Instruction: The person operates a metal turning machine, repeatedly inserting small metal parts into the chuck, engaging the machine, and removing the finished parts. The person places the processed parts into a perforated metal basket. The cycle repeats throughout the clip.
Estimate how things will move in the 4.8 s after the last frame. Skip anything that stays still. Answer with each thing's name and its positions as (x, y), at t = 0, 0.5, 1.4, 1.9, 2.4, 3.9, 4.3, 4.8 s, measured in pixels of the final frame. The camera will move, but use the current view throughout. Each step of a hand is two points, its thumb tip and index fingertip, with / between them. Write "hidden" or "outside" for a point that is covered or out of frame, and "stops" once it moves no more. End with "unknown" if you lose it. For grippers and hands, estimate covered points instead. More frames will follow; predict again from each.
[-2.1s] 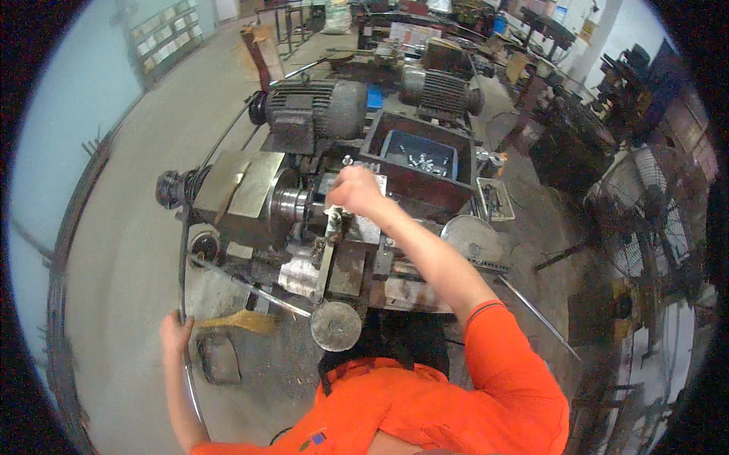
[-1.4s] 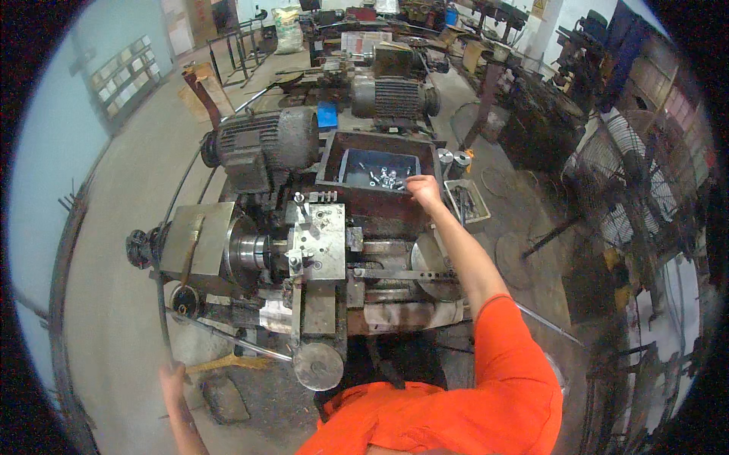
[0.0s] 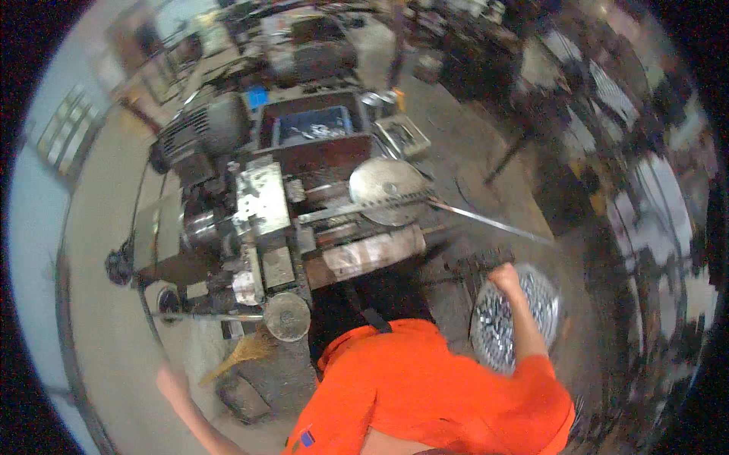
long curved steel chuck lever: (146, 318) (145, 380) (145, 380) (167, 367) (150, 359) stops
steel feed lever with large disc: (492, 222) (492, 222) (492, 222) hidden hidden (489, 230) (448, 274) (436, 273)
lathe carriage with shiny tool block: (262, 200) (262, 200) (262, 200) (262, 200) (262, 200) (280, 199) (260, 203) (258, 203)
small metal sleeve: (491, 276) (302, 271) (251, 262) (232, 220) stops
left hand: (178, 367)/(165, 362) (292, 268)/(317, 287) (237, 303)/(236, 295) (204, 392)/(197, 398) (168, 401)/(166, 402) (176, 317)/(185, 318) (185, 309)/(191, 311) (185, 309)/(194, 314)
right hand: (490, 282)/(492, 279) (326, 290)/(303, 283) (274, 274)/(260, 269) (239, 226)/(236, 224) (238, 227)/(239, 222) (502, 241)/(507, 236) (457, 307)/(450, 303) (442, 314)/(439, 309)

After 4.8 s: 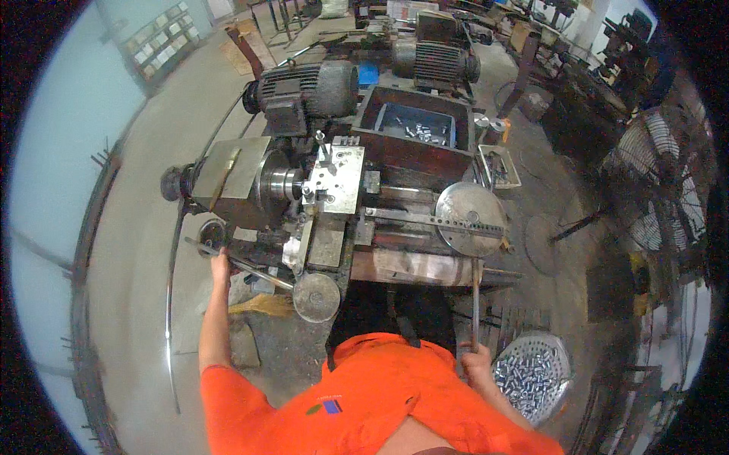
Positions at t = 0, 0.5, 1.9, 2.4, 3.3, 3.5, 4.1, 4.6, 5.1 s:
long curved steel chuck lever: (170, 279) (170, 279) (170, 279) (188, 263) (188, 249) (188, 243) (179, 230) stops
steel feed lever with large disc: (476, 315) (547, 283) (551, 297) stops
lathe carriage with shiny tool block: (336, 179) (351, 181) (345, 176) stops
small metal sleeve: (306, 183) (306, 183) (306, 183) (293, 185) (432, 140) hidden hidden hidden hidden
left hand: (224, 247)/(231, 254) (228, 245)/(237, 251) (235, 272)/(229, 269) (199, 304)/(185, 309) (194, 292)/(190, 294) (192, 289)/(191, 290) (183, 268)/(185, 270) (189, 275)/(187, 277) (187, 275)/(186, 279)
right hand: (462, 355)/(462, 349) (550, 292)/(564, 277) (379, 208)/(371, 190) (300, 201)/(302, 193) (432, 146)/(435, 137) (480, 196)/(479, 184) (520, 365)/(522, 366) (510, 359)/(518, 356) (509, 360)/(513, 360)

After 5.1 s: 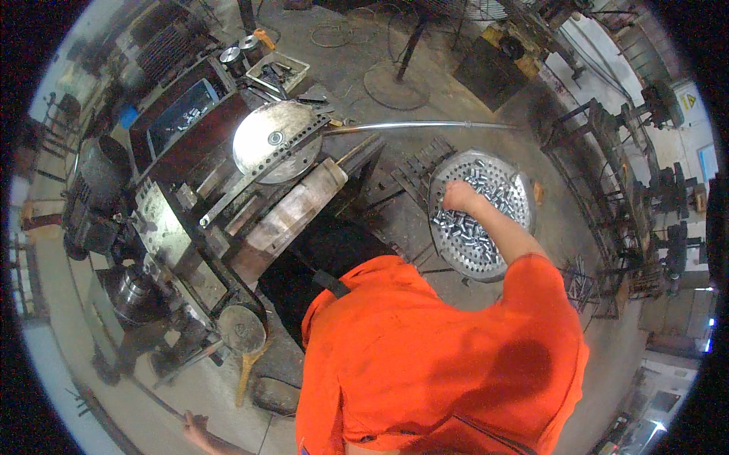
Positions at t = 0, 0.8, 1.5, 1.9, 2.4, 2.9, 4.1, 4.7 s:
long curved steel chuck lever: (148, 391) (148, 391) (187, 441) (187, 441) (187, 441) (193, 425) (178, 430) (178, 430)
lathe carriage with shiny tool block: (163, 224) (163, 224) (163, 224) (163, 224) (163, 224) (163, 224) (163, 224) (184, 211)
small metal sleeve: hidden hidden (226, 285) (214, 296) (162, 270) (152, 261) stops
left hand: (184, 409)/(188, 411) (184, 409)/(185, 410) (207, 293)/(237, 289) (216, 293)/(228, 302) (179, 404)/(173, 397) (230, 426)/(229, 434) (230, 353)/(220, 353) (176, 375)/(184, 370)
right hand: (447, 203)/(450, 199) (449, 198)/(453, 193) (261, 286)/(232, 295) (243, 308)/(224, 307) (168, 274)/(162, 274) (160, 265)/(157, 262) (281, 171)/(266, 162) (438, 148)/(441, 141)

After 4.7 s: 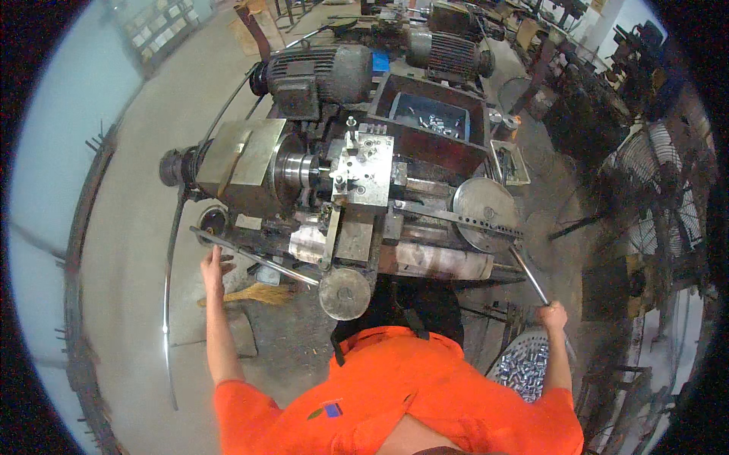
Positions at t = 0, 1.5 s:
steel feed lever with large disc: (541, 295) (555, 279)
right hand: (544, 312)/(549, 310) (543, 287)/(561, 270)

